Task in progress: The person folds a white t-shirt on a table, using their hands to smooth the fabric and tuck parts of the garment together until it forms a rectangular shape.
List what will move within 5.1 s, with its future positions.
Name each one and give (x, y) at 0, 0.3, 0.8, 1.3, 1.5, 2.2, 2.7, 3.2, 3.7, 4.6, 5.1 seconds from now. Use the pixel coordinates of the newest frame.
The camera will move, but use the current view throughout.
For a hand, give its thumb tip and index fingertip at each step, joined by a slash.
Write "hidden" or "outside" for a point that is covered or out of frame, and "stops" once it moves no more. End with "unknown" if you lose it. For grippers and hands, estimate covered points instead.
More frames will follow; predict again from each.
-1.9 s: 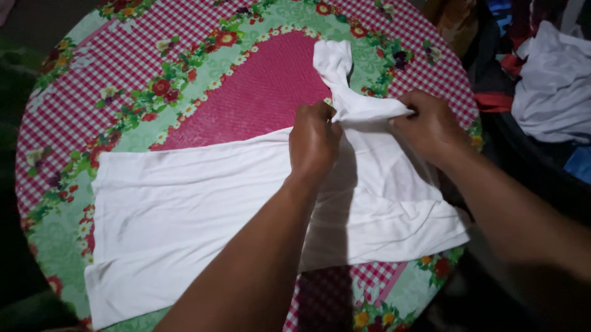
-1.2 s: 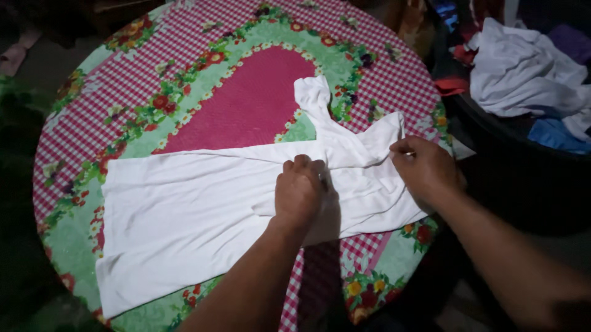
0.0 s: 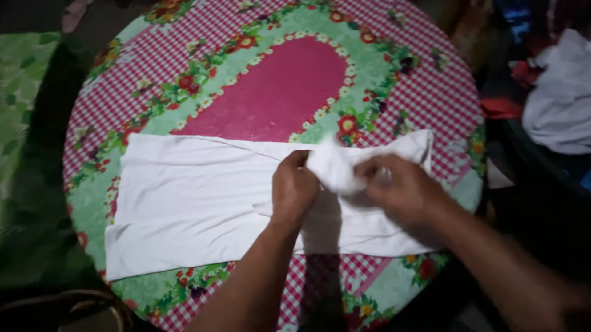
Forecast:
white long-sleeved t-shirt: (268, 199) (272, 195) (273, 199) (269, 195) (274, 195) (275, 202) (280, 197) (272, 200) (277, 202) (264, 205) (264, 207)
left hand: (311, 161)/(312, 155) (318, 169)/(311, 169) (331, 186)/(325, 187) (318, 159)/(306, 177) (313, 164)/(310, 173) (295, 163)/(295, 166) (241, 169)/(246, 172) (255, 156)/(259, 167) (258, 157)/(265, 166) (181, 147)/(187, 152) (178, 160)/(155, 155)
right hand: (371, 188)/(365, 178) (380, 241)/(367, 228) (370, 196)/(381, 194) (399, 192)/(401, 202) (410, 149)/(419, 170) (390, 150)/(404, 139) (284, 164)/(288, 155) (280, 168)/(282, 162) (256, 175)/(260, 161) (254, 177)/(254, 170) (257, 189)/(257, 184)

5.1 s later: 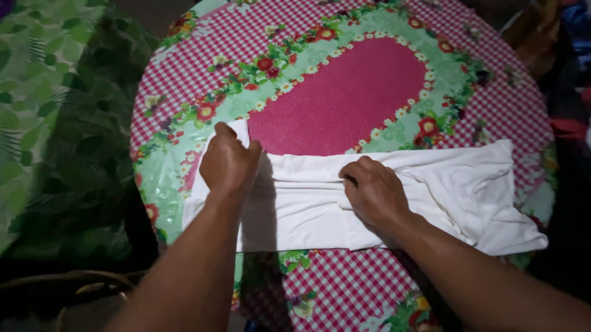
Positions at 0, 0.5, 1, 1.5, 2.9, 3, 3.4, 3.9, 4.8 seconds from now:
left hand: (256, 146)/(229, 140) (206, 160)/(209, 158) (199, 176)/(201, 171) (199, 187)/(190, 177) (301, 185)/(298, 183) (300, 183)/(298, 181) (299, 173)/(293, 174) (297, 168)/(290, 170) (312, 182)/(313, 178)
right hand: (346, 182)/(345, 176) (349, 185)/(348, 180) (356, 185)/(351, 179) (356, 191)/(352, 185) (394, 167)/(393, 159) (394, 168)/(395, 159) (394, 174)/(398, 163) (400, 169)/(403, 160) (408, 176)/(408, 168)

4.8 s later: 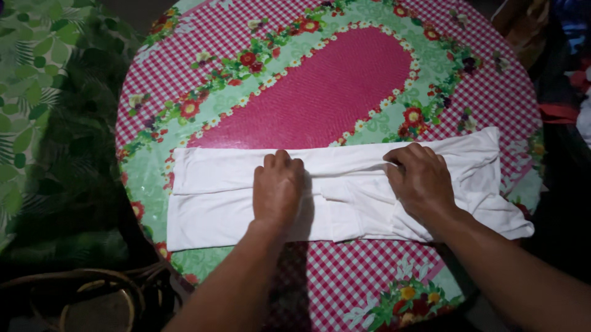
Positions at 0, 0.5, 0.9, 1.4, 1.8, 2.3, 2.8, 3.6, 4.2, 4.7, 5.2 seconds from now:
white long-sleeved t-shirt: (336, 193) (337, 194) (335, 195) (334, 193) (333, 192) (325, 190) (318, 194) (322, 190) (310, 197) (322, 199) (355, 187)
left hand: (295, 176)/(296, 172) (295, 179)/(295, 175) (294, 189)/(293, 183) (283, 177)/(273, 156) (257, 188)/(246, 161) (184, 156)/(163, 146) (177, 159)/(165, 153) (173, 189)/(164, 193) (243, 206)/(230, 180) (399, 182)/(384, 185) (443, 189)/(430, 194)
right hand: (389, 169)/(390, 162) (392, 171)/(395, 166) (389, 190)/(391, 182) (360, 169)/(363, 155) (352, 174)/(357, 150) (268, 206)/(265, 173) (268, 208)/(262, 173) (260, 212)/(250, 180) (301, 201)/(299, 174) (465, 172)/(465, 181) (466, 178)/(467, 181)

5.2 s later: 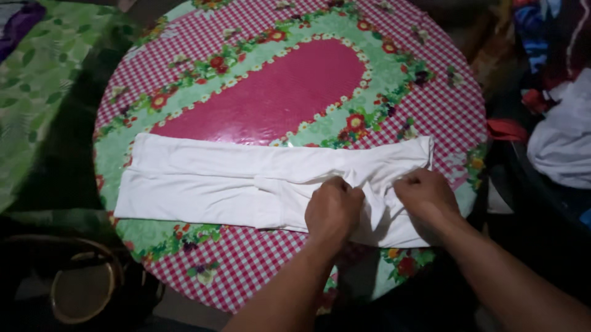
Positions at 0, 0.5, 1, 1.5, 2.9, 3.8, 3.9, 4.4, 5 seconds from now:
left hand: (355, 192)/(347, 197) (348, 208)/(339, 206) (343, 202)/(337, 209) (341, 190)/(332, 160) (263, 179)/(251, 154) (345, 236)/(338, 224) (348, 228)/(339, 217) (278, 143)/(286, 149) (340, 176)/(330, 187)
right hand: (396, 184)/(402, 187) (405, 165)/(407, 178) (404, 176)/(408, 177) (418, 155)/(422, 159) (366, 178)/(369, 159) (396, 184)/(395, 174) (391, 195)/(386, 182) (380, 195)/(382, 176) (379, 174)/(380, 166)

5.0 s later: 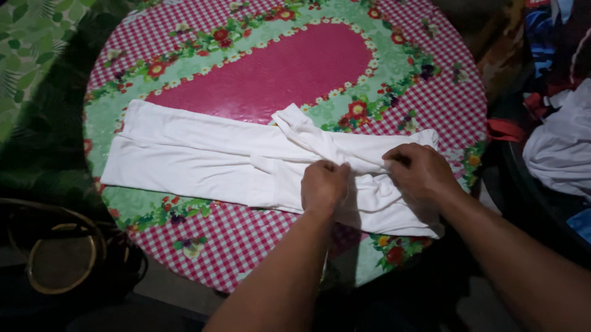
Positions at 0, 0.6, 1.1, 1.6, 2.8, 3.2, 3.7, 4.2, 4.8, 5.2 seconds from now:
left hand: (347, 163)/(336, 173) (337, 151)/(332, 159) (340, 173)/(329, 156) (324, 146)/(316, 157) (311, 151)/(309, 157) (297, 135)/(292, 142) (303, 135)/(306, 138) (305, 138)/(309, 148) (279, 126)/(277, 135) (267, 145)/(262, 147)
right hand: (387, 165)/(389, 158) (404, 166)/(408, 157) (405, 167)/(405, 162) (359, 160)/(362, 158) (339, 145)/(345, 141) (325, 153)/(328, 147) (314, 130)/(315, 124) (317, 142)/(318, 138) (292, 105)/(298, 102) (372, 126)/(380, 124)

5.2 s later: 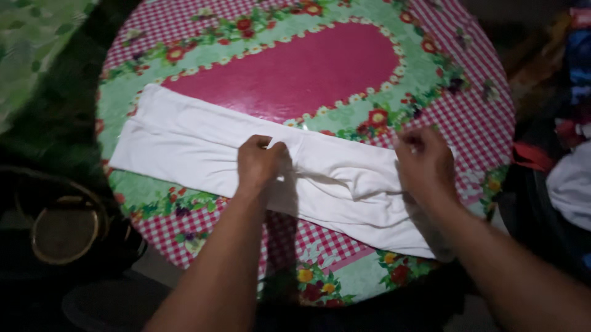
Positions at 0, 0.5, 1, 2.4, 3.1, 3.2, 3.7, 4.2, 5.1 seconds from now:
left hand: (282, 143)/(276, 144) (285, 121)/(280, 125) (285, 136)/(275, 130) (280, 150)/(263, 156) (268, 139)/(256, 127) (280, 140)/(274, 122) (303, 151)/(301, 130) (279, 134)/(268, 135) (322, 162)/(310, 128)
right hand: (395, 137)/(403, 135) (412, 182)/(416, 177) (405, 173)/(412, 172) (350, 189)/(370, 182) (369, 191)/(373, 187) (375, 182)/(380, 174) (368, 192)/(378, 169) (369, 189)/(381, 165) (347, 185)/(365, 152)

